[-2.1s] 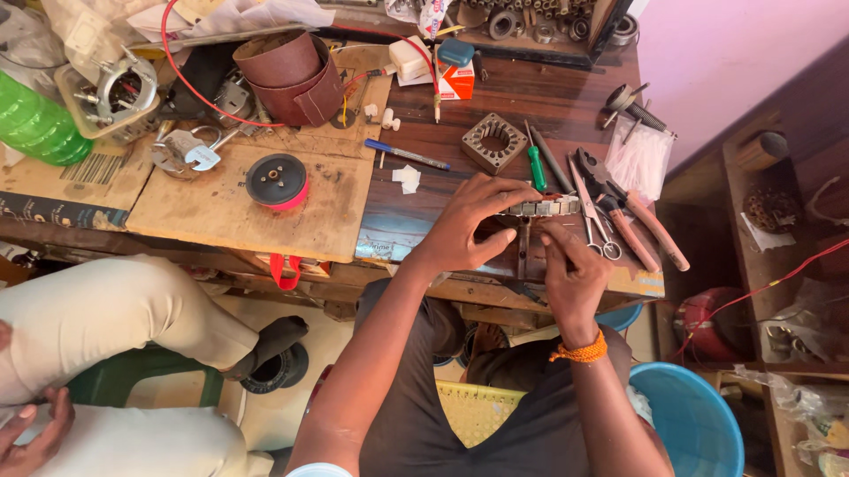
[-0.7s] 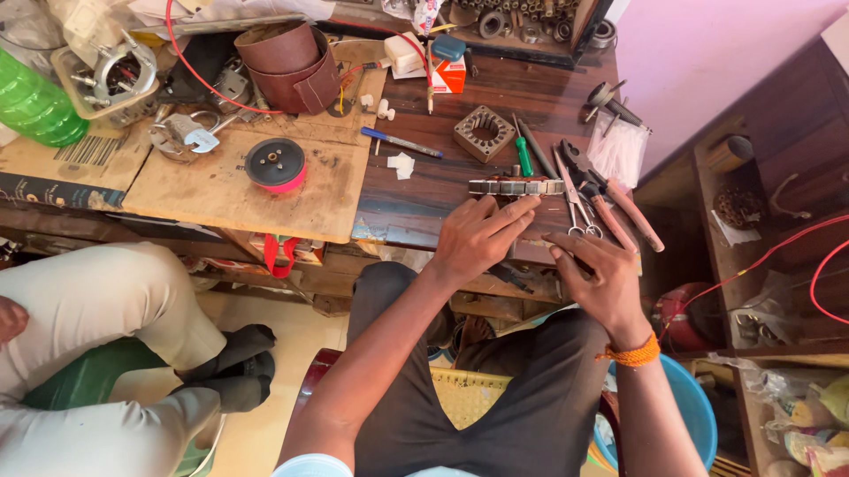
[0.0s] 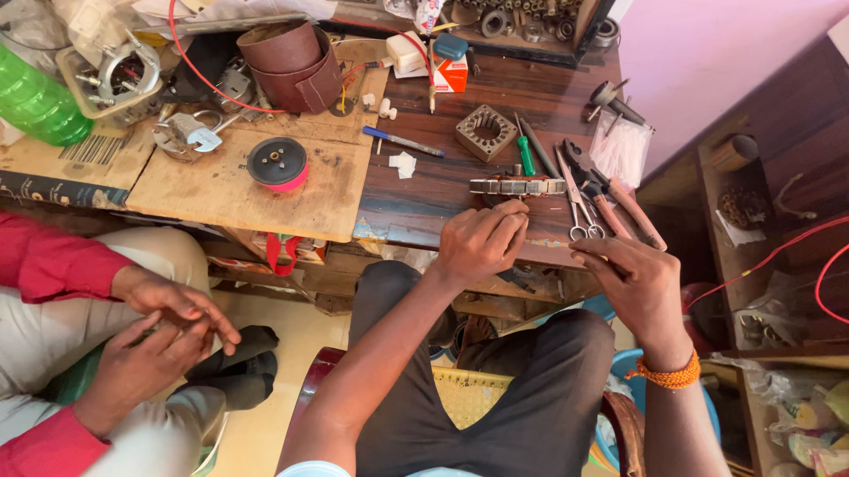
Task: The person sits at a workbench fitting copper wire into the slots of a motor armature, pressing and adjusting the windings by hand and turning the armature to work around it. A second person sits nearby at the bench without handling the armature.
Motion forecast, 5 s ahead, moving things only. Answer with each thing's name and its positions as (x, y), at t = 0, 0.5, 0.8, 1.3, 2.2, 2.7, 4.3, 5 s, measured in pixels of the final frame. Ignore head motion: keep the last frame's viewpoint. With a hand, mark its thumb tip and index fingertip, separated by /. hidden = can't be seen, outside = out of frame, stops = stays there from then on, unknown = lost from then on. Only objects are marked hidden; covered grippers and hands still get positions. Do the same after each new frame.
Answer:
left hand: (521, 218)/(517, 219) (515, 219)/(513, 222) (519, 214)/(518, 216) (526, 209)/(524, 214) (523, 211)/(534, 149) (482, 210)/(473, 193) (513, 278)/(530, 257) (513, 304)/(507, 299)
right hand: (581, 255)/(579, 241) (540, 179)/(544, 173) (537, 165)/(539, 160) (549, 158)/(551, 153) (559, 227)/(563, 219) (542, 230)/(540, 223) (546, 225)/(542, 220) (562, 247)/(563, 247)

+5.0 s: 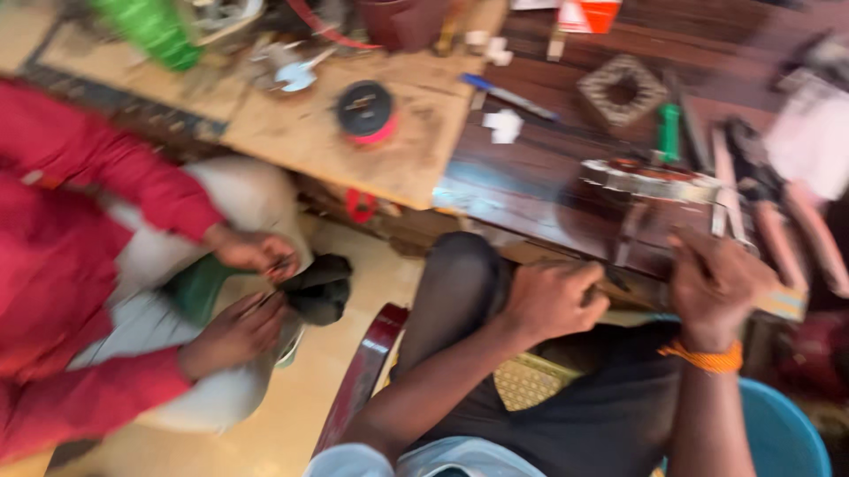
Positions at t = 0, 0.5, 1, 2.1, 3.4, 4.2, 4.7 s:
copper-wound motor armature with shaft: (650, 182) (650, 182) (652, 192) (648, 193) (651, 190) (633, 187) (630, 184)
green-handled screwdriver: (669, 130) (669, 130) (669, 130) (669, 130) (652, 148) (766, 182) (767, 247)
left hand: (600, 293)/(593, 287) (591, 321)/(612, 316) (627, 224)/(643, 195) (635, 212)/(642, 184) (615, 210)/(617, 199) (605, 211)/(607, 208) (610, 214)/(613, 208)
right hand: (680, 239)/(682, 241) (659, 248)/(658, 237) (659, 254)/(662, 246) (642, 262)/(648, 256) (628, 137)/(650, 121) (760, 186)/(760, 172) (754, 251)/(750, 232)

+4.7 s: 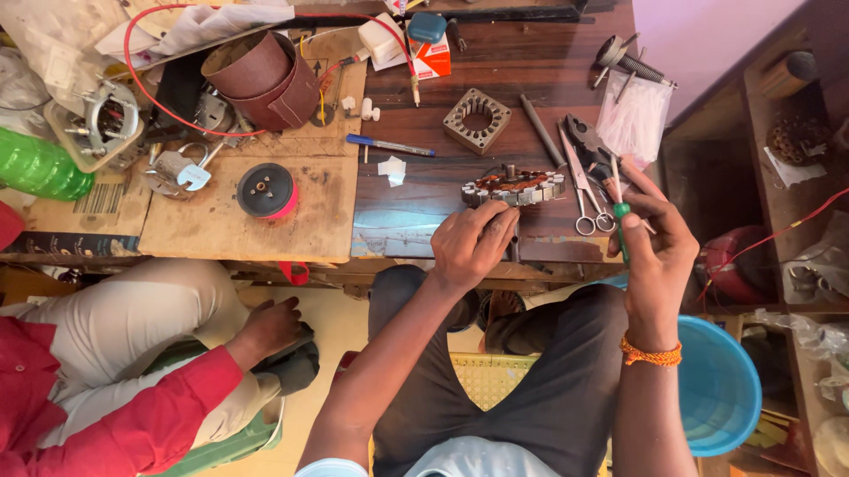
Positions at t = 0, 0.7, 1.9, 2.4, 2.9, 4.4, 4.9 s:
copper-wound motor armature with shaft: (513, 189) (521, 191) (514, 192) (514, 195) (511, 192) (492, 186) (489, 165)
green-handled screwdriver: (621, 215) (615, 255) (607, 218) (536, 175) stops
left hand: (513, 215)/(511, 211) (506, 211)/(508, 190) (513, 244)/(501, 176) (500, 233)/(528, 175) (510, 232)/(536, 181) (559, 173)/(558, 158) (538, 128)/(535, 139)
right hand: (627, 214)/(620, 200) (616, 257)/(618, 249) (623, 189)/(628, 183) (599, 194)/(597, 194) (557, 221)/(557, 225) (534, 205)/(533, 193) (527, 199)/(518, 186)

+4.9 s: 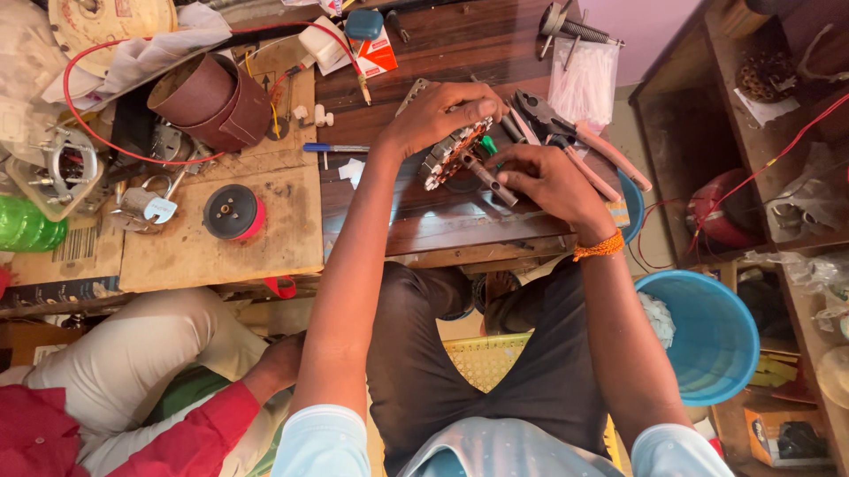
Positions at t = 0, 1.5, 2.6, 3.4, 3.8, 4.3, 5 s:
copper-wound motor armature with shaft: (456, 151) (482, 141) (487, 138) (483, 142) (486, 144) (485, 147) (499, 151)
left hand: (495, 108)/(497, 119) (504, 71)/(501, 91) (480, 77)/(488, 81) (482, 76)/(484, 79) (483, 80)/(486, 82) (488, 80)/(493, 86) (511, 84)/(508, 84)
right hand: (499, 180)/(490, 168) (515, 168)/(517, 164) (532, 136)/(528, 141) (523, 139)/(517, 109) (523, 143)/(518, 124) (525, 150)/(520, 126) (523, 142)/(542, 151)

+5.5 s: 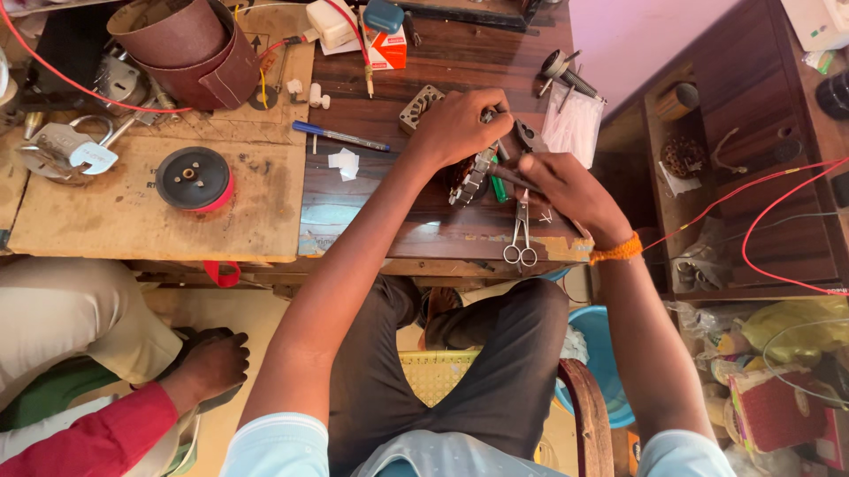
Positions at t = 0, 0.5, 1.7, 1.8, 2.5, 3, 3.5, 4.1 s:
copper-wound motor armature with shaft: (474, 174) (473, 173) (473, 172) (473, 175) (479, 160) (462, 168) (453, 176) (449, 178)
left hand: (508, 120)/(501, 119) (506, 119)/(500, 118) (520, 121)/(500, 112) (511, 144)/(492, 102) (474, 179)/(470, 137) (450, 185)/(455, 138) (432, 187)/(450, 153) (437, 187)/(450, 151)
right hand: (517, 168)/(513, 179) (500, 193)/(512, 151) (488, 181)/(493, 165) (487, 184)/(492, 169) (468, 195)/(475, 185) (488, 191)/(491, 187) (496, 188)/(493, 179) (484, 201)/(473, 200)

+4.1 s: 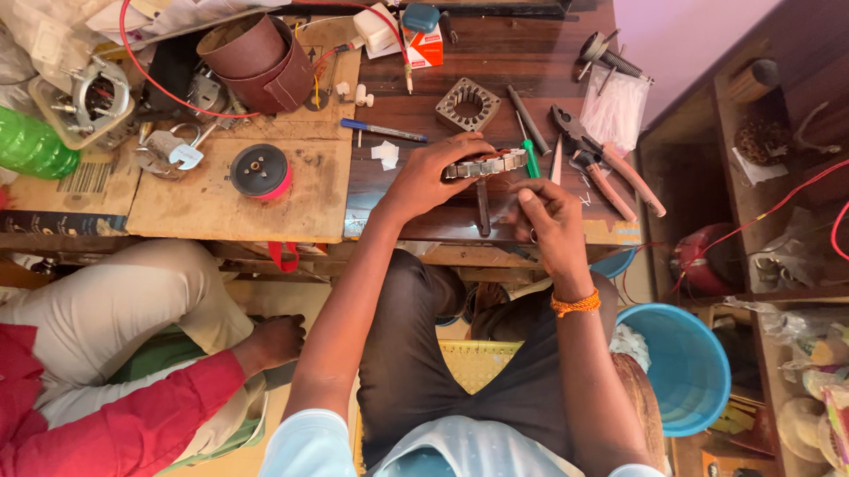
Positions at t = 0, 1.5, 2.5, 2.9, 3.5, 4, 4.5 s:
left hand: (478, 179)/(490, 143) (477, 176)/(468, 137) (276, 184)/(327, 171) (296, 178)/(347, 176) (403, 176)/(419, 181) (417, 182)/(436, 194) (460, 206)/(447, 164)
right hand: (526, 192)/(516, 192) (519, 258)/(520, 245) (611, 332)/(603, 326) (630, 331)/(622, 329) (586, 250)/(582, 246) (551, 195)/(534, 204) (498, 191)/(510, 185)

